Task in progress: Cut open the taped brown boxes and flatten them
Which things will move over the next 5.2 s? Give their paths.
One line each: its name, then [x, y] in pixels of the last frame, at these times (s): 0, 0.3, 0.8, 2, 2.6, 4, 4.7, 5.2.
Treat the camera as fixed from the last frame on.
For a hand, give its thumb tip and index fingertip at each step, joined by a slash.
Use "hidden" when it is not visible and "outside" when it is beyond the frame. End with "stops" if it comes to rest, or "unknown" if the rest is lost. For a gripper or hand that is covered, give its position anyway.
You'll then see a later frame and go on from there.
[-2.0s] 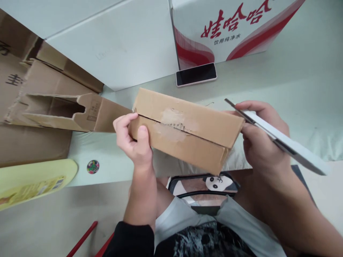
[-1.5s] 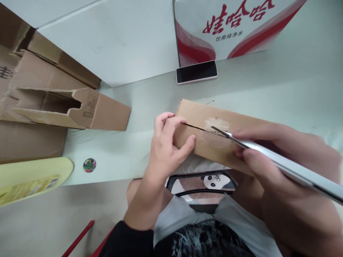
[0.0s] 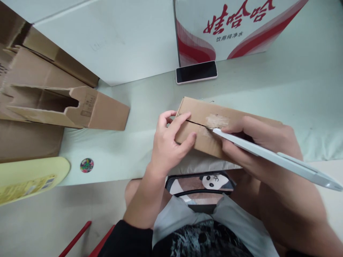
white utility knife: [273, 158] [277, 162] [281, 162] [275, 170] [279, 166] [285, 161] [289, 156] [303, 142]
left hand: [195, 133]/[188, 115] [196, 133]/[188, 116] [196, 133]/[188, 115] [193, 131]/[188, 115] [192, 131]/[189, 115] [193, 130]/[188, 115] [194, 130]/[177, 107] [195, 132]/[180, 107]
right hand: [223, 139]/[221, 142] [225, 143]/[227, 146] [230, 138]/[238, 148] [231, 143]/[237, 147] [234, 142]/[242, 147] [237, 141]/[247, 148] [243, 137]/[254, 136] [271, 128]/[287, 122]

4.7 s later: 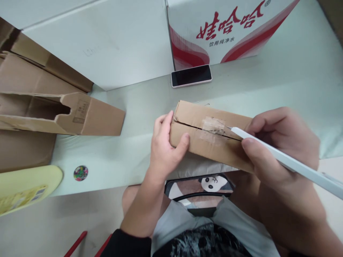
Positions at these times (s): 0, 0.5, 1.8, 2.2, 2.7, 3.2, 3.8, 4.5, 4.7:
small brown cardboard box: [215, 136] [216, 135] [193, 123] [191, 123] [197, 101] [213, 119] [203, 130] [167, 88] [172, 93]
white utility knife: hidden hidden [288, 124] [261, 130] hidden hidden [303, 122] [242, 130] [238, 136]
left hand: [190, 134]/[173, 111] [191, 136]/[176, 111] [165, 154]/[143, 112] [164, 158]/[125, 119] [139, 114]/[145, 108] [170, 123]/[170, 126] [172, 135]/[172, 134] [132, 115]/[144, 113] [139, 117]/[146, 114]
right hand: [238, 140]/[249, 139] [265, 132]/[280, 126] [232, 114]/[233, 103] [221, 112]/[228, 108] [262, 133]/[282, 113] [256, 107]/[266, 92] [240, 110]/[242, 100] [219, 127]/[213, 118] [221, 132]/[208, 121]

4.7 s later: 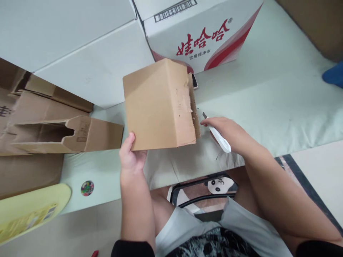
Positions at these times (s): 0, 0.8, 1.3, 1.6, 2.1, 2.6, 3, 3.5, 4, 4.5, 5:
small brown cardboard box: [160, 106] [163, 108] [165, 107] [167, 106] stops
white utility knife: [218, 137] [195, 147] stops
left hand: [132, 131]/[140, 126] [137, 130]/[142, 126] [138, 130]/[143, 127] [141, 129]/[146, 127] [138, 129]/[144, 126] [139, 129]/[143, 124] [139, 128]/[144, 124] stops
right hand: [212, 133]/[199, 124] [206, 132]/[197, 125] [204, 134]/[194, 123] [200, 137]/[193, 128] [201, 141]/[197, 137] [195, 142]/[196, 143] [202, 137]/[196, 138] [200, 130]/[194, 132] [201, 129]/[200, 137] [197, 133]/[203, 138] [196, 132]/[204, 138]

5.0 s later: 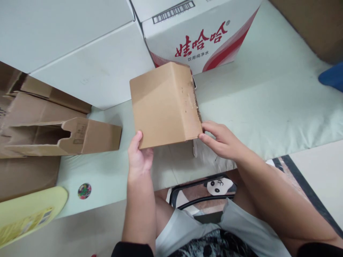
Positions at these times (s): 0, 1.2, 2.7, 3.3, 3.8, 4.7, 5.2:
small brown cardboard box: [166, 106] [168, 96] [180, 105] [160, 109] [179, 100] [178, 104] [180, 103]
white utility knife: [195, 148] [195, 148] [195, 148] [191, 149] [234, 133] [232, 146] [232, 143]
left hand: [141, 129]/[145, 125] [157, 135]/[155, 130] [152, 142]/[154, 135] [145, 142]/[147, 130] [152, 140]/[163, 137] [156, 139]/[165, 137] [157, 140]/[168, 137]
right hand: [196, 134]/[203, 139] [198, 137]/[193, 118] [205, 119]/[203, 119] [195, 158]/[189, 159] [249, 123]/[221, 134] [201, 146]/[209, 146] [200, 140]/[207, 140]

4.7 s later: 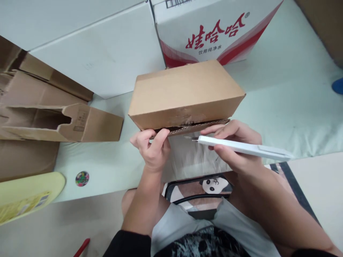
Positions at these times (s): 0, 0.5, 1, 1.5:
right hand: [207, 144]/[215, 144] [206, 137]/[213, 138] [206, 135]/[215, 139] [207, 136]/[214, 136]

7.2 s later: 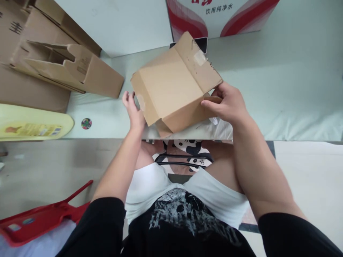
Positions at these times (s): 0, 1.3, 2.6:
small brown cardboard box: [174, 84] [160, 104] hidden
left hand: [151, 99]/[138, 90] [152, 125]/[147, 115] [161, 126]/[161, 110]
right hand: [202, 103]/[204, 95] [192, 121]/[195, 119] unknown

